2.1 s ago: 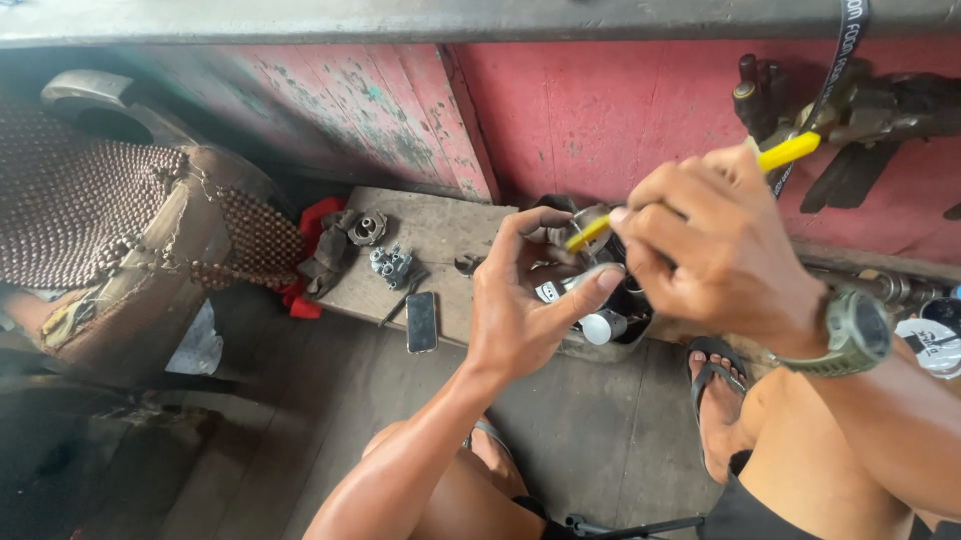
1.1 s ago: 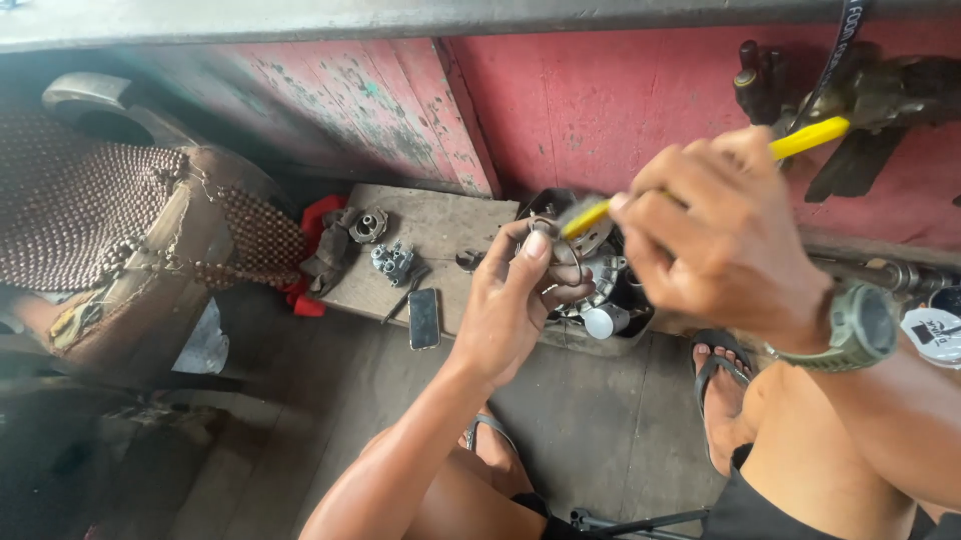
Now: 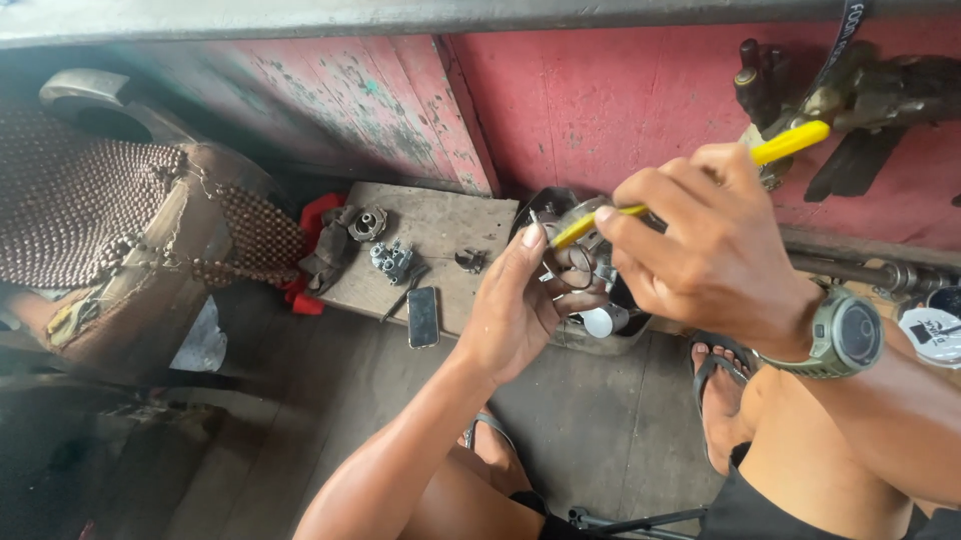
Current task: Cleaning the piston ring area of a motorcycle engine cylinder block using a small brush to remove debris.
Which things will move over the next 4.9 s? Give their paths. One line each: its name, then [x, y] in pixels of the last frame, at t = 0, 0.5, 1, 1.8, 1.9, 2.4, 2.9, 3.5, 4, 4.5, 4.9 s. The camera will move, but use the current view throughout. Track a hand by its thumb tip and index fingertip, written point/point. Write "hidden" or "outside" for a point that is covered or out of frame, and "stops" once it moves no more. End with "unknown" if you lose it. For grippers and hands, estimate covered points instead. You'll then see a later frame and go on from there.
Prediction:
yellow-handled wire brush: [688, 185] [677, 202] [710, 180] [680, 202] [698, 185] [673, 208] [702, 188] [688, 194] [653, 240] [655, 221] [656, 220]
thin metal piston ring: [562, 255] [562, 255] [566, 255] [567, 258] [566, 256] [567, 261] [565, 261] [547, 238] [560, 251] [565, 252] [571, 259]
left hand: [538, 231]/[570, 245] [544, 228]/[578, 249] [542, 226]/[593, 245] [542, 228]/[588, 256] [540, 233]/[584, 246] [544, 236]/[578, 257] [539, 236]/[583, 244] [555, 262]/[548, 198] [583, 283]/[565, 219] [581, 279]/[592, 240] [581, 281]/[589, 228]
right hand: [615, 228]/[610, 220] [605, 242]/[601, 244] [632, 210]/[622, 213] [613, 239]/[609, 245] [620, 224]/[617, 225] [605, 252]/[601, 254] [615, 227]/[614, 232] [644, 199]/[641, 191] [615, 253]/[600, 247] [616, 242]/[618, 248] [613, 240]/[612, 245]

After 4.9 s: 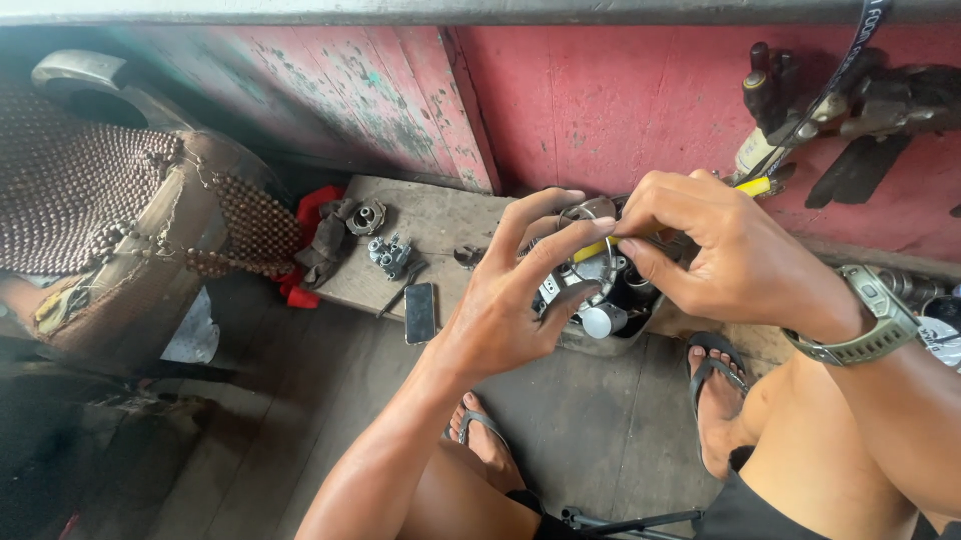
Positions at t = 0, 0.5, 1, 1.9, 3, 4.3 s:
thin metal piston ring: [583, 258] [589, 262] [587, 256] [587, 253] [599, 264] [601, 271]
left hand: [591, 280]/[604, 227] [597, 276]/[606, 225] [566, 264]/[610, 238] [607, 283]/[609, 225] [605, 293]/[584, 226] [605, 301]/[583, 227]

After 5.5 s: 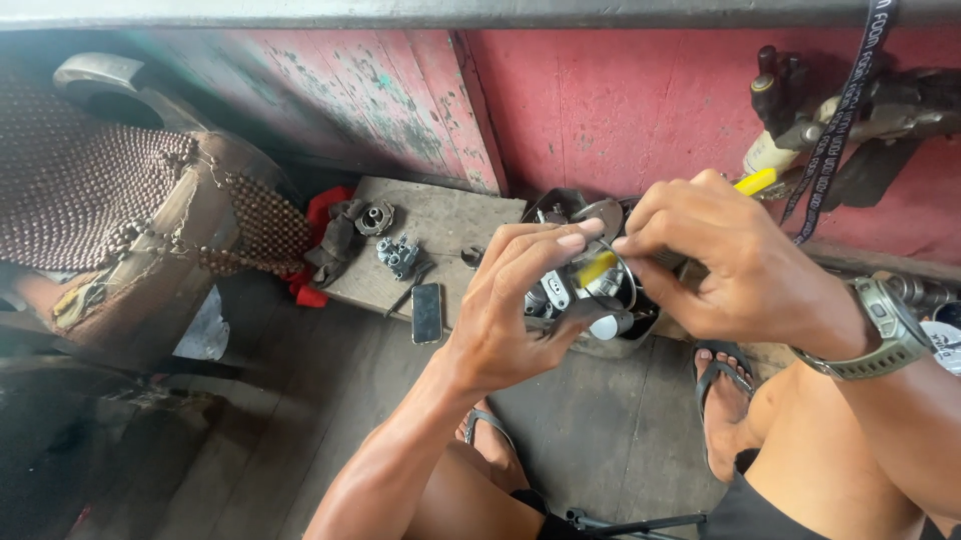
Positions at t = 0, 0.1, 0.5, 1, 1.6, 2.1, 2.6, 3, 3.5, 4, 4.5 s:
yellow-handled wire brush: [676, 225] [680, 221] [675, 224] [670, 230] [687, 210] [673, 223] [674, 230] [679, 220] [692, 206] [683, 217] [680, 221]
thin metal piston ring: [602, 276] [601, 276] [602, 274] [600, 271] [590, 267] [592, 266] [596, 258] [592, 261] [594, 258] [592, 255] [586, 251]
left hand: [608, 302]/[579, 243] [606, 300]/[580, 241] [609, 301]/[580, 241] [609, 299]/[577, 234] [604, 301]/[578, 225] [607, 301]/[578, 224] [613, 293]/[566, 217] [618, 293]/[594, 214] [622, 298]/[595, 208] [624, 298]/[590, 205] [623, 297]/[576, 202]
right hand: [625, 259]/[626, 256] [628, 249]/[625, 249] [620, 254]/[629, 258] [620, 262]/[631, 270] [630, 240]/[626, 244] [618, 251]/[626, 259] [628, 257]/[636, 264] [616, 237]/[639, 250] [632, 227]/[637, 236] [623, 236]/[633, 244] [621, 245]/[626, 248]

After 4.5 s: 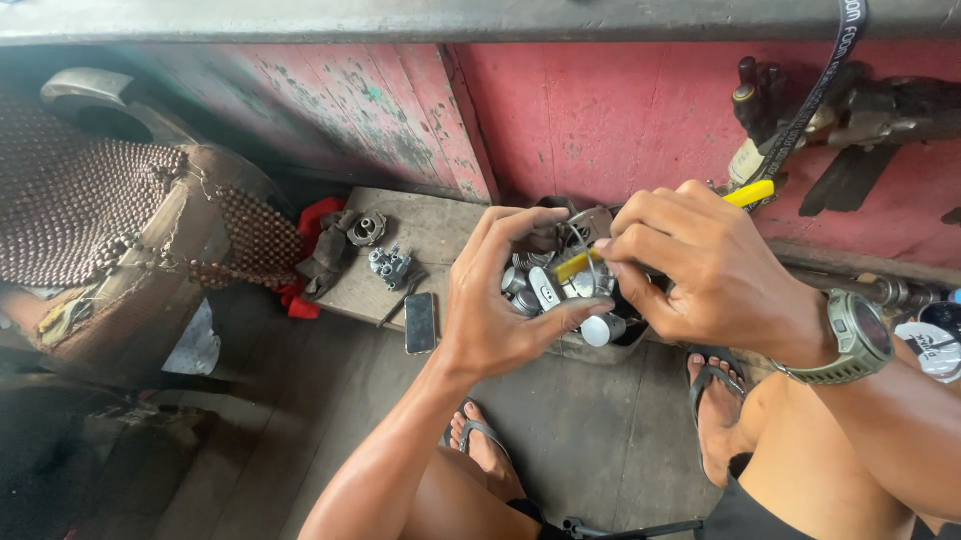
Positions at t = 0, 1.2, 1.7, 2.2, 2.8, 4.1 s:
right hand: [607, 255]/[612, 257] [604, 260]/[613, 261] [608, 259]/[610, 260] [606, 260]/[609, 262] [613, 248]/[612, 250] [623, 236]/[630, 249]

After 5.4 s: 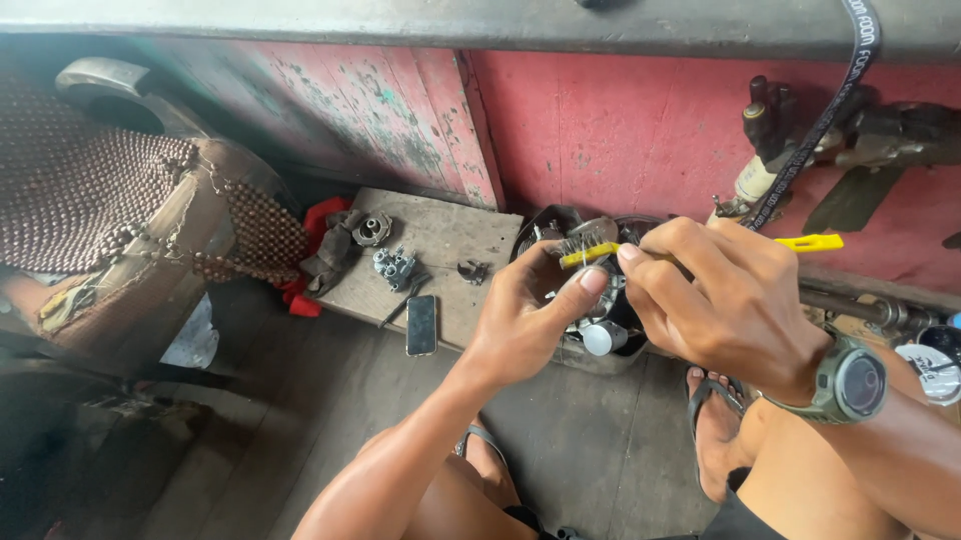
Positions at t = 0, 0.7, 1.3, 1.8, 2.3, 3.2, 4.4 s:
yellow-handled wire brush: [700, 249] [705, 241] [702, 244] [703, 239] [746, 210] [743, 209] [715, 220]
thin metal piston ring: [578, 273] [587, 272] [590, 275] [589, 276] [582, 267] [591, 276] [597, 281]
left hand: [598, 275]/[596, 268] [590, 264]/[592, 276] [595, 266]/[600, 266] [590, 262]/[600, 263] [578, 256]/[592, 256] [582, 263]/[599, 258] [592, 263]/[612, 266]
right hand: [630, 251]/[640, 264] [630, 238]/[656, 269] [628, 247]/[640, 264] [624, 253]/[638, 265] [659, 213]/[683, 246] [646, 229]/[663, 241] [631, 251]/[642, 260]

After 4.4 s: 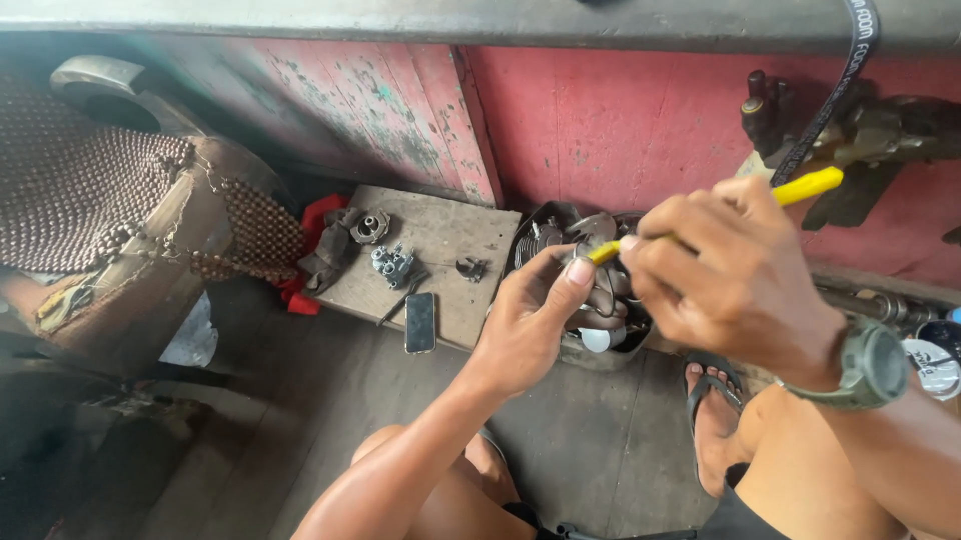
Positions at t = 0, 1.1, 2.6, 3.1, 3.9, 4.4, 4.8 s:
yellow-handled wire brush: [709, 219] [756, 192] [712, 214] [705, 223] [731, 210] [701, 224] [714, 213]
left hand: [586, 263]/[607, 265] [576, 259]/[601, 255] [583, 257]/[600, 262] [586, 258]/[601, 250] [582, 261]/[575, 236] stops
right hand: [625, 250]/[636, 260] [665, 201]/[679, 226] [628, 246]/[637, 248] [624, 256]/[629, 263] [650, 225]/[654, 238] [622, 257]/[628, 259] [637, 241]/[647, 251]

